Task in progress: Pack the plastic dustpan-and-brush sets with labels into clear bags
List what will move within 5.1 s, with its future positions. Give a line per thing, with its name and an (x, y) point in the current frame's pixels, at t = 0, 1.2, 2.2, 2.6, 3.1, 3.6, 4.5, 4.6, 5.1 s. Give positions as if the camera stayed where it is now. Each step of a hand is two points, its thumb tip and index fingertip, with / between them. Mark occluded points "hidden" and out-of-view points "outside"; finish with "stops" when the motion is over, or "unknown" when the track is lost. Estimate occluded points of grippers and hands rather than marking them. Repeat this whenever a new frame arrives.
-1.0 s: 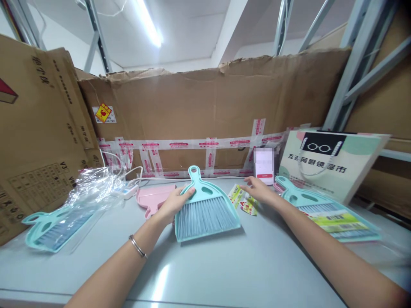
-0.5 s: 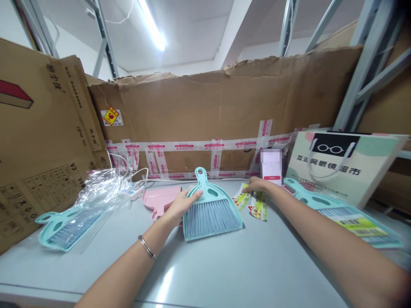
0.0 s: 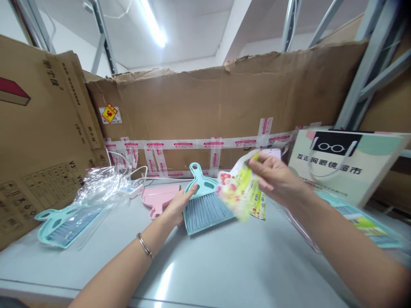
teal dustpan-and-brush set: (205, 204) (207, 197) (220, 195) (218, 197) (210, 211) (222, 196) (217, 192) (214, 189) (214, 194)
yellow-green paper label: (239, 188) (208, 203) (220, 195) (219, 197) (213, 207) (223, 194) (221, 194) (217, 193) (214, 195)
clear plastic bag: (103, 182) (103, 182) (103, 182) (102, 183) (158, 169) (208, 172) (211, 179) (210, 178) (213, 191)
left hand: (200, 184)/(203, 190) (202, 200)/(200, 188) (143, 166)/(133, 161) (106, 192)/(106, 193) (164, 172)/(165, 173) (197, 194)/(204, 192) (210, 198)/(204, 187) (207, 197)/(200, 185) (198, 193)/(198, 193)
right hand: (246, 164)/(247, 166) (223, 204)/(218, 201) (222, 197)/(224, 191) (222, 197)/(224, 192) (216, 204)/(213, 200) (223, 195)/(225, 189) (229, 189)/(229, 189) (231, 188)/(231, 190) (230, 191)/(224, 190)

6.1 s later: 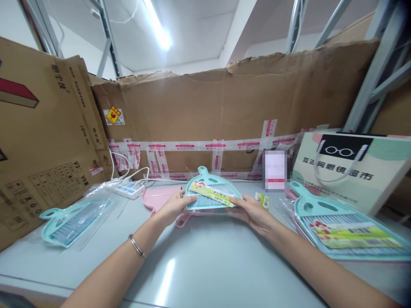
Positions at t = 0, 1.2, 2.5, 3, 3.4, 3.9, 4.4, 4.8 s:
teal dustpan-and-brush set: (211, 191) (210, 181) (213, 185) (237, 187) (349, 225) (330, 222) (335, 219) (335, 219)
yellow-green paper label: (213, 194) (213, 180) (216, 189) (238, 189) (358, 226) (334, 220) (347, 238) (347, 238)
clear plastic bag: (211, 191) (208, 180) (212, 185) (232, 188) (349, 229) (330, 226) (332, 221) (332, 221)
pink dustpan: (159, 198) (159, 198) (159, 198) (159, 198) (159, 198) (159, 198) (161, 194) (210, 190)
left hand: (200, 197)/(199, 195) (194, 214)/(197, 179) (197, 201)/(198, 190) (193, 190)/(195, 184) (191, 185)/(193, 184) (172, 176)/(175, 179) (169, 196)/(177, 195) (194, 200)/(194, 206)
right hand: (227, 198)/(229, 196) (233, 194)/(237, 199) (229, 198)/(229, 186) (265, 191)/(262, 183) (396, 224)/(393, 221) (363, 223)/(365, 205) unknown

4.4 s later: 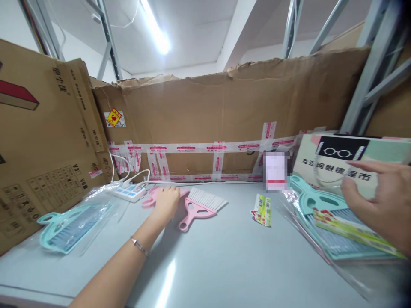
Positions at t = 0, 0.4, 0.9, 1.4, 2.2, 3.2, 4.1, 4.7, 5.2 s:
pink dustpan: (164, 197) (216, 191) (220, 191) (189, 175) (192, 185) (218, 211) (238, 232) (223, 235) (218, 240)
pink brush with white bristles: (202, 206) (202, 206) (202, 206) (202, 206) (206, 207) (219, 204) (235, 225) (221, 225) (217, 230)
left hand: (172, 199)/(179, 199) (198, 203)/(198, 209) (189, 188)/(194, 181) (172, 177)/(172, 177) (177, 179)/(178, 174) (207, 199)/(209, 190) (221, 214)/(221, 209) (217, 200)/(214, 213) (215, 197)/(212, 202)

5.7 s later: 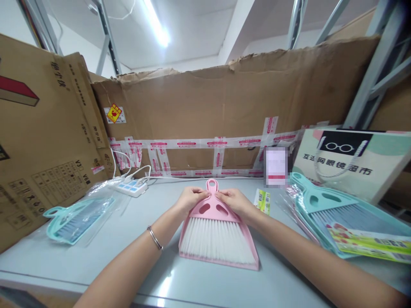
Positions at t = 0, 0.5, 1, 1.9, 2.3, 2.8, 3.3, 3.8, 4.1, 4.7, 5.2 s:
pink dustpan: (217, 231) (216, 233) (216, 232) (218, 232) (217, 211) (210, 192) (209, 193) (208, 193) (207, 193) (211, 193) (205, 186)
pink brush with white bristles: (216, 223) (215, 225) (215, 224) (217, 225) (216, 207) (209, 189) (208, 190) (208, 190) (206, 190) (209, 187) (203, 181)
yellow-green paper label: (262, 201) (262, 201) (262, 201) (262, 201) (262, 201) (262, 201) (262, 201) (259, 197) hidden (218, 201) (209, 190)
left hand: (215, 194)/(209, 196) (212, 196)/(207, 198) (213, 196)/(208, 199) (214, 193)/(213, 196) (203, 186)/(207, 187) (192, 181)/(198, 177) (192, 180)/(197, 179) (191, 181)/(195, 180) (189, 181)/(196, 184) (211, 196)/(206, 183) (205, 190)/(199, 178)
right hand: (210, 195)/(214, 202) (210, 195)/(214, 205) (210, 196)/(214, 204) (211, 194)/(211, 200) (224, 181)/(218, 180) (226, 186)/(220, 185) (254, 195)/(254, 182) unknown

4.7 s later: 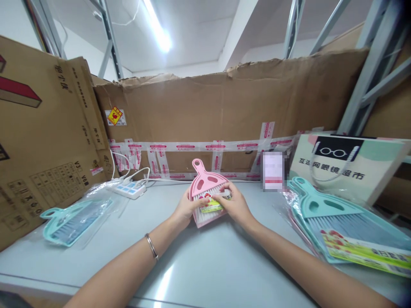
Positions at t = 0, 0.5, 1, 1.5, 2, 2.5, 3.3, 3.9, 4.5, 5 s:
pink dustpan: (209, 196) (203, 189) (215, 194) (204, 207) (207, 210) (215, 199) (213, 194) (213, 204) (208, 193) (209, 181)
pink brush with white bristles: (207, 190) (201, 184) (213, 191) (201, 201) (204, 204) (213, 193) (211, 188) (212, 199) (208, 189) (208, 177)
yellow-green paper label: (213, 202) (205, 192) (209, 199) (215, 213) (224, 210) (231, 201) (223, 195) (216, 201) (209, 195) (209, 185)
clear plastic bag: (101, 192) (101, 192) (101, 192) (126, 185) (185, 183) (200, 179) (208, 181) (211, 199) (208, 193) (209, 184)
left hand: (209, 199)/(204, 185) (202, 193)/(198, 181) (157, 174)/(154, 172) (120, 182)/(125, 184) (185, 191)/(187, 193) (202, 197)/(205, 197) (211, 202)/(206, 192) (202, 200)/(201, 200) (198, 201)/(196, 197) (195, 192)/(191, 194)
right hand: (214, 195)/(221, 192) (230, 183)/(235, 181) (220, 197)/(220, 191) (214, 205)/(213, 199) (213, 208)/(211, 202) (218, 204)/(217, 196) (223, 195)/(225, 191) (224, 198)/(220, 198) (224, 204)/(221, 197) (225, 194)/(228, 195)

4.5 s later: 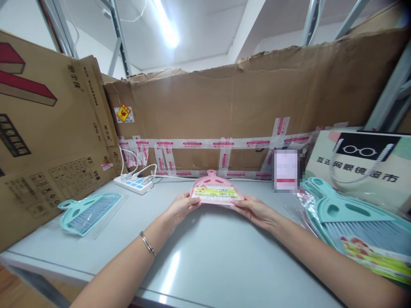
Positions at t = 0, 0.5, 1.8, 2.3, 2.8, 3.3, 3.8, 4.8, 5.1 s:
pink dustpan: (215, 191) (216, 178) (215, 186) (212, 181) (215, 180) (215, 184) (204, 185) (242, 174) (242, 167)
pink brush with white bristles: (215, 187) (215, 175) (215, 182) (210, 178) (214, 179) (214, 182) (201, 181) (240, 171) (240, 164)
yellow-green paper label: (216, 194) (217, 185) (215, 189) (211, 186) (215, 195) (216, 199) (212, 194) (246, 233) (246, 233)
clear plastic bag: (215, 191) (216, 182) (214, 188) (212, 184) (214, 182) (214, 186) (206, 188) (131, 183) (103, 181)
left hand: (205, 199)/(202, 195) (202, 190)/(197, 192) (201, 213)/(196, 184) (199, 189)/(191, 197) (202, 198)/(195, 184) (203, 198)/(199, 187) (203, 191)/(197, 183) unknown
right hand: (231, 203)/(229, 196) (233, 193)/(235, 194) (236, 198)/(235, 194) (231, 197)/(234, 178) (233, 196)/(237, 178) (233, 198)/(232, 185) (227, 196)/(226, 198) (254, 180)/(257, 181) (253, 176)/(258, 173)

